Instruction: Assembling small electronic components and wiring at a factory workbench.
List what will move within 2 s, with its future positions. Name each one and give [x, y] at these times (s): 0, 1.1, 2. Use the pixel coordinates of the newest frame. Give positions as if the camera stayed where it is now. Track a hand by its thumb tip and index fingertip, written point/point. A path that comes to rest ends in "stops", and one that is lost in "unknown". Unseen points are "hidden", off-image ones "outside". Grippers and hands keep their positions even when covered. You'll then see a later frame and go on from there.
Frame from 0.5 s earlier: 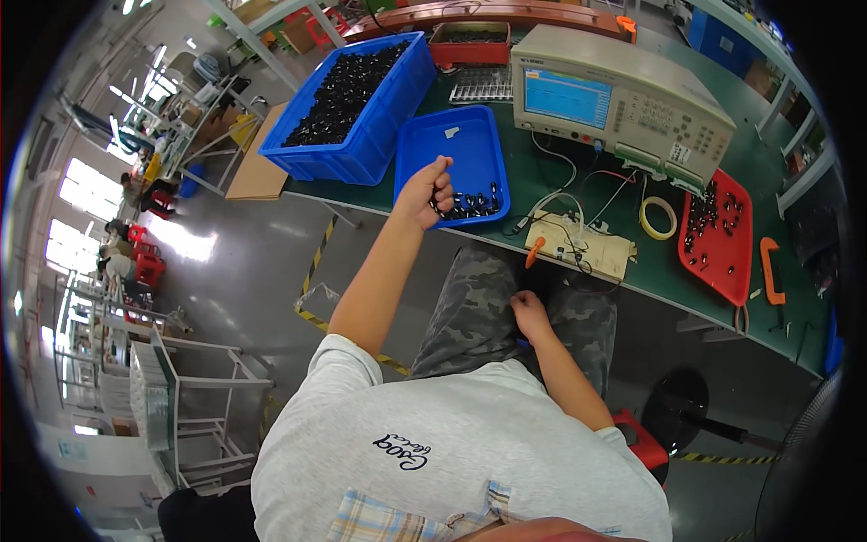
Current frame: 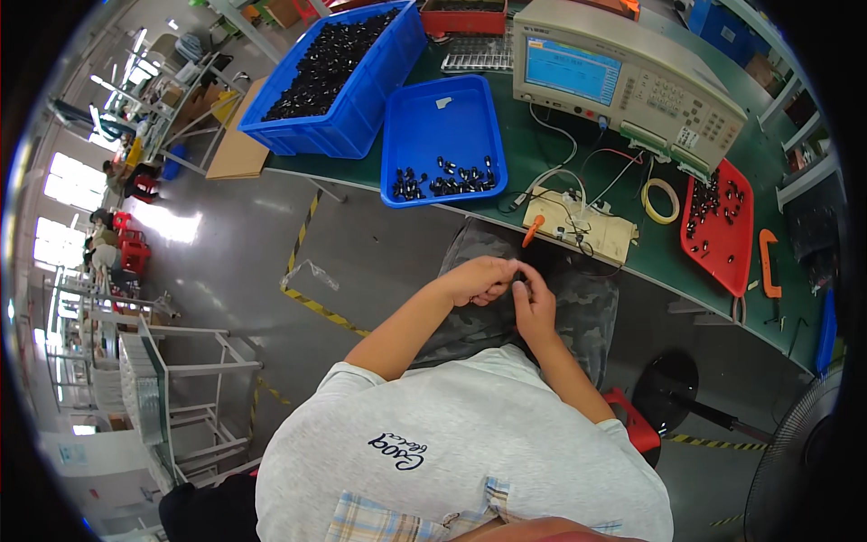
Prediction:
small black component with wire leads: [519, 276] [524, 272] [556, 251]
right hand: [518, 282]/[521, 267] [534, 286]/[526, 266] [555, 253]/[545, 252]

